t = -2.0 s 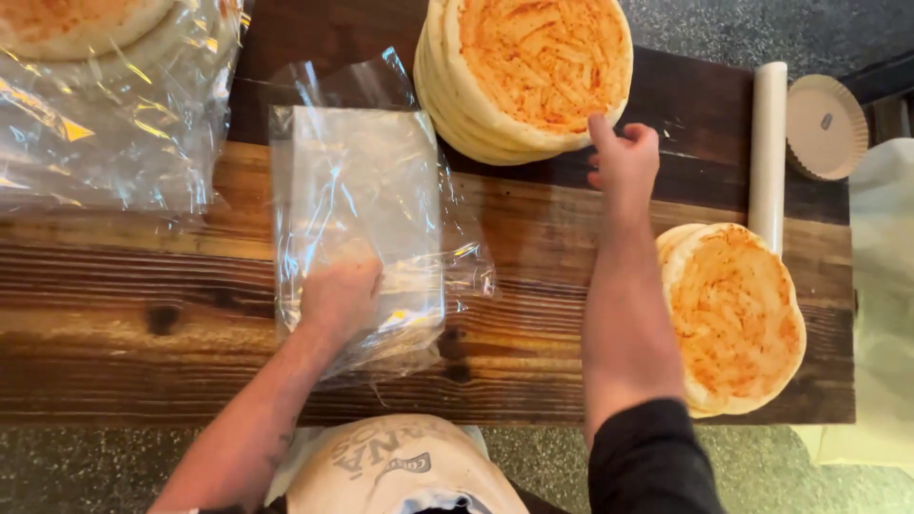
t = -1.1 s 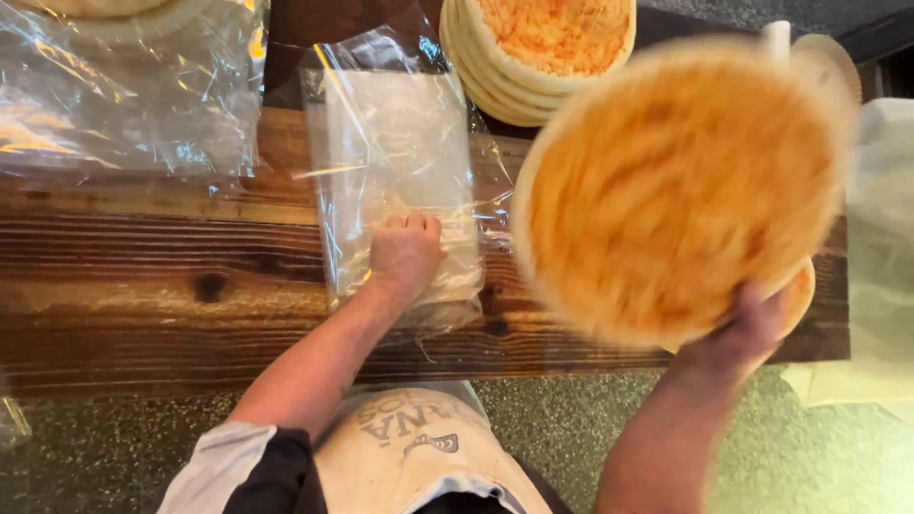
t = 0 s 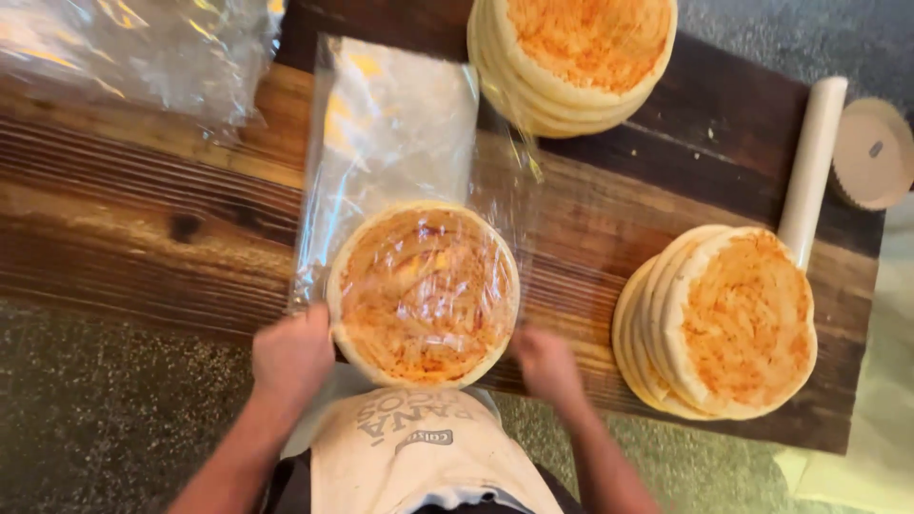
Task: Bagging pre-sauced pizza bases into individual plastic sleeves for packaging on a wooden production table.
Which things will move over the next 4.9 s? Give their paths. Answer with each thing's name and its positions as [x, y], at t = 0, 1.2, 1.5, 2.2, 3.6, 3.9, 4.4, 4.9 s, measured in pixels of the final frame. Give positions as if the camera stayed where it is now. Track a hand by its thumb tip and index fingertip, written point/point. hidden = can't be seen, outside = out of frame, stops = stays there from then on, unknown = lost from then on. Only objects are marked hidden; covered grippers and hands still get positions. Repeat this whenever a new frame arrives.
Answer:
sauced pizza base: [424, 294] [93, 188] stops
clear plastic sleeve: [421, 228] [90, 217] stops
clear plastic sleeve: hidden hidden hidden [423, 193] [467, 230] [465, 231] [436, 204] [438, 193]
stack of clear plastic sleeves: [393, 160] [393, 160] [407, 172] [416, 172] [408, 158] stops
left hand: [322, 334]/[318, 330] [153, 303]/[138, 268] [371, 266]/[369, 278] [406, 297]/[397, 234] [413, 199]/[418, 152] [441, 287]/[448, 250] [444, 256]/[443, 253] [458, 299]/[448, 279]
right hand: [514, 344]/[517, 343] [274, 254]/[268, 219] [460, 270]/[458, 266] [428, 255]/[420, 243] [494, 266]/[503, 266] [486, 302]/[492, 302] [487, 282]/[491, 300] [463, 286]/[462, 292]

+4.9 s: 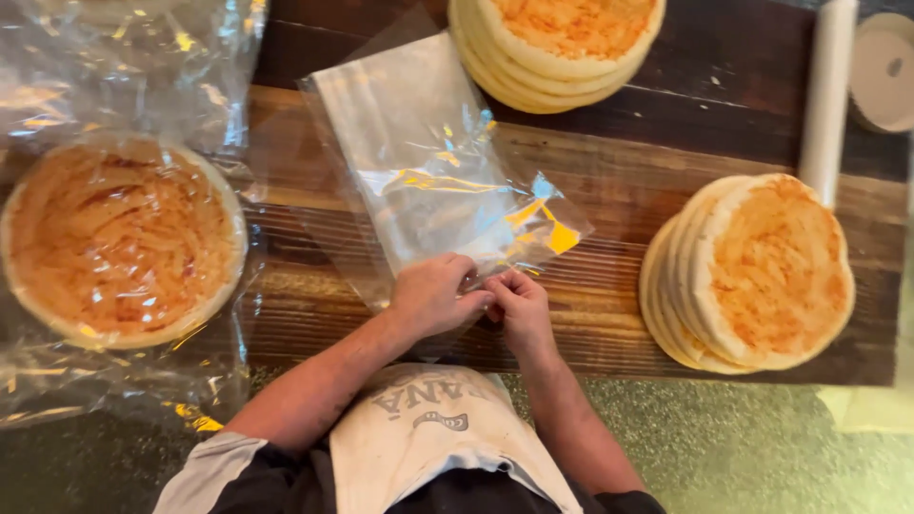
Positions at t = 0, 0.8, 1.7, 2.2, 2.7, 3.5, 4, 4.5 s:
sauced pizza base: [571, 17] [571, 17] outside outside [495, 337] [452, 314] [458, 313] [460, 310]
clear plastic sleeve: [450, 193] [385, 192] [427, 189] [436, 197] [383, 180] [420, 162] [436, 203] [444, 213]
left hand: [486, 295]/[473, 276] [474, 250]/[477, 237] [410, 273]/[409, 248] [437, 261]/[430, 268] [454, 237]/[453, 238] [368, 245]/[365, 248] [365, 288]/[370, 275] [365, 309]/[365, 305]
right hand: [488, 280]/[488, 286] [466, 259]/[488, 221] [610, 34]/[668, 34] [721, 1]/outside [583, 329]/[587, 303] [527, 213]/[528, 211] [538, 254]/[536, 252] [551, 291]/[551, 289]

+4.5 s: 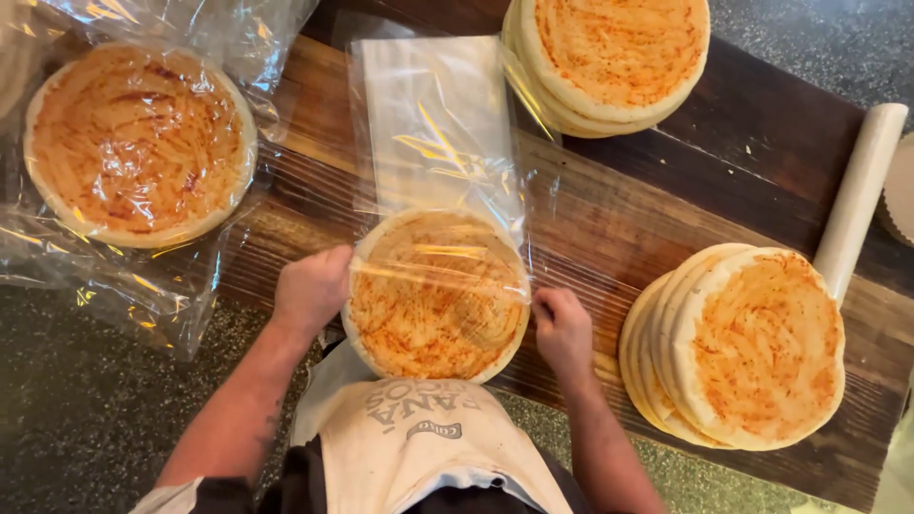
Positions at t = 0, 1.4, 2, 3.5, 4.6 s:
sauced pizza base: [436, 296] [111, 120] [136, 126] stops
clear plastic sleeve: [440, 186] [140, 158] [145, 165] [127, 154] [127, 154]
clear plastic sleeve: hidden hidden hidden [454, 173] [402, 170]
left hand: [344, 270]/[345, 267] [174, 222]/[142, 158] [229, 204]/[199, 146] [464, 297]/[463, 269] [313, 171]/[310, 157]
right hand: [532, 304]/[531, 302] [196, 228]/[165, 170] [404, 247]/[398, 225] [464, 274]/[470, 276] [492, 248]/[496, 258]

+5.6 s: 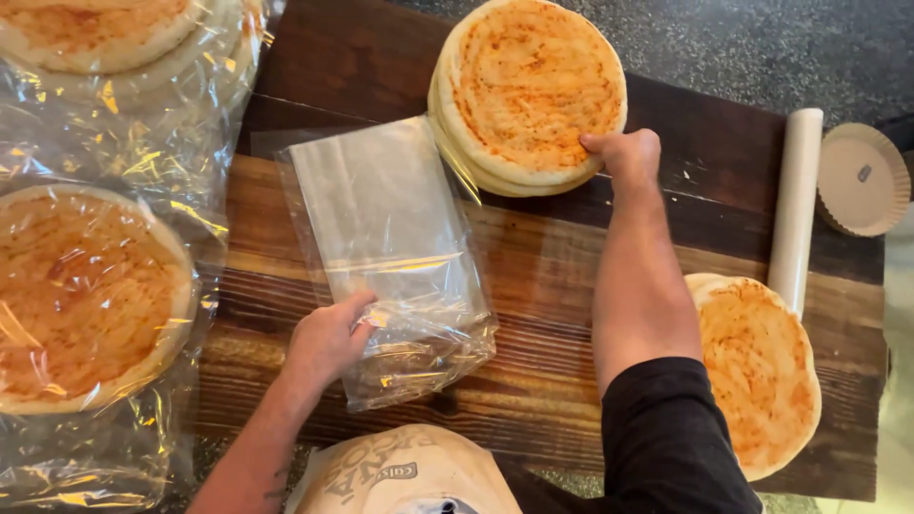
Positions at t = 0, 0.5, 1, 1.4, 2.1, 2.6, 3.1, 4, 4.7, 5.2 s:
sauced pizza base: [534, 90] [566, 93] [420, 441] [392, 369] [368, 323] [43, 290] stops
clear plastic sleeve: [393, 271] [390, 262] [385, 235] [391, 233] [368, 318] [47, 323] stops
stack of clear plastic sleeves: [388, 250] [388, 250] [388, 250] [388, 250] [388, 250] [388, 250] [388, 250] [387, 236] [378, 225] [382, 228]
left hand: [368, 327]/[373, 298] [383, 311]/[382, 301] [397, 293]/[399, 292] [352, 328]/[355, 320] [170, 351]/[192, 367] outside [138, 384]/[89, 357] [448, 372]/[435, 360] [408, 309]/[409, 315] [412, 328]/[405, 332]
right hand: [579, 140]/[607, 144] [652, 136]/[688, 112] [512, 431]/[528, 413] [472, 343]/[508, 324] [485, 398]/[485, 395] [191, 427]/[201, 414] [253, 382]/[252, 356] [438, 350]/[433, 328] [429, 362]/[435, 361] [440, 372]/[447, 373]

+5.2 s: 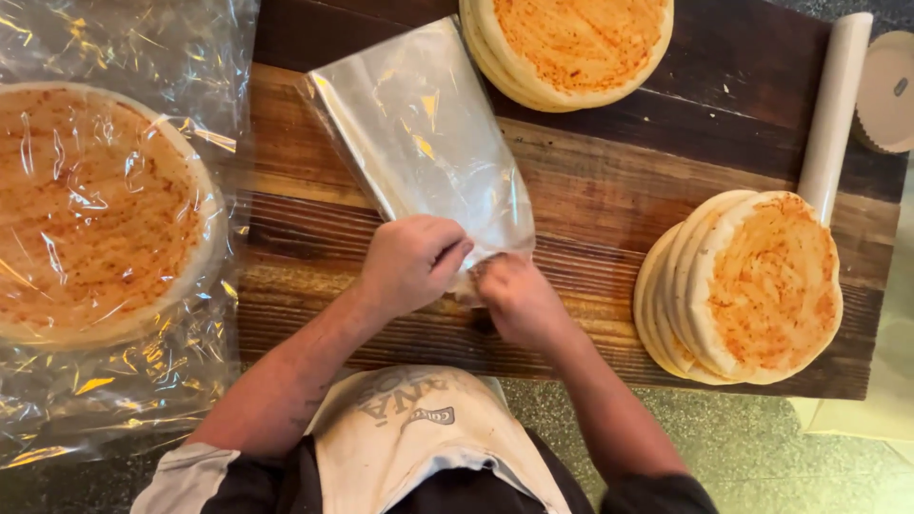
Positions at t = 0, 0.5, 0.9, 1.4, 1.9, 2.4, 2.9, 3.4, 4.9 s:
clear plastic sleeve: [428, 160] [424, 178] [422, 175] [435, 222] [665, 330] [504, 294] [474, 247] [471, 247] [420, 222]
stack of clear plastic sleeves: [424, 150] [412, 161] [416, 161] [420, 176] stops
left hand: [469, 251]/[461, 256] [439, 307]/[427, 244] [437, 287]/[413, 231] [438, 271]/[402, 214] [531, 325]/[567, 293] [496, 231]/[506, 212] [469, 187]/[469, 192] [469, 147]/[474, 109] [449, 196]/[452, 190]
right hand: [481, 299]/[489, 301] [452, 243]/[467, 225] [434, 254]/[441, 231] [430, 392]/[450, 405] [603, 314]/outside [587, 269]/[682, 183] [574, 315]/[593, 246] [585, 246]/[583, 256] [527, 292]/[553, 281]

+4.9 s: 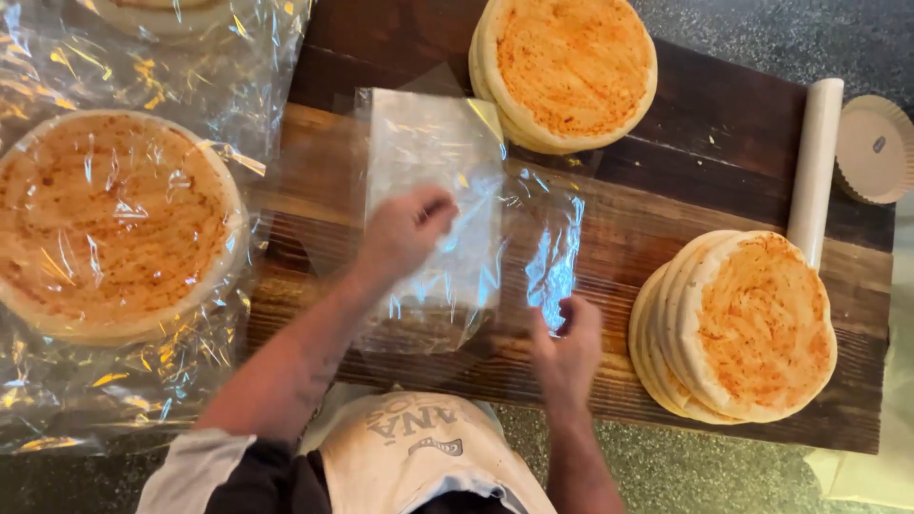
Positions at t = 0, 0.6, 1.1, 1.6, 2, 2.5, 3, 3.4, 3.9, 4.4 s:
sauced pizza base: [568, 66] [568, 66] [568, 66] [568, 66] [568, 66] [637, 51] [512, 342] [443, 334] [445, 311] outside
clear plastic sleeve: [428, 236] [443, 237] [438, 236] [421, 225] [423, 219] [431, 229] [427, 206] [445, 207] [441, 264] outside
clear plastic sleeve: [536, 243] [536, 243] [536, 243] [536, 243] [536, 243] [536, 243] [536, 243] [536, 243] [554, 265] [273, 457]
left hand: [455, 213]/[458, 208] [483, 316]/[477, 292] [446, 194]/[451, 200] [321, 236]/[332, 223] [395, 269]/[397, 268] [438, 290]/[434, 265] [432, 261]/[437, 263] [409, 272]/[415, 268] [366, 380]/[354, 385] outside
right hand: [526, 309]/[552, 300] [486, 292]/[488, 309] [486, 321]/[506, 312] [522, 277]/[528, 286] [615, 132]/[646, 135] [691, 76]/[719, 56] [584, 377]/[596, 360] [518, 300]/[548, 281] [549, 355]/[553, 356] [548, 323]/[558, 302]

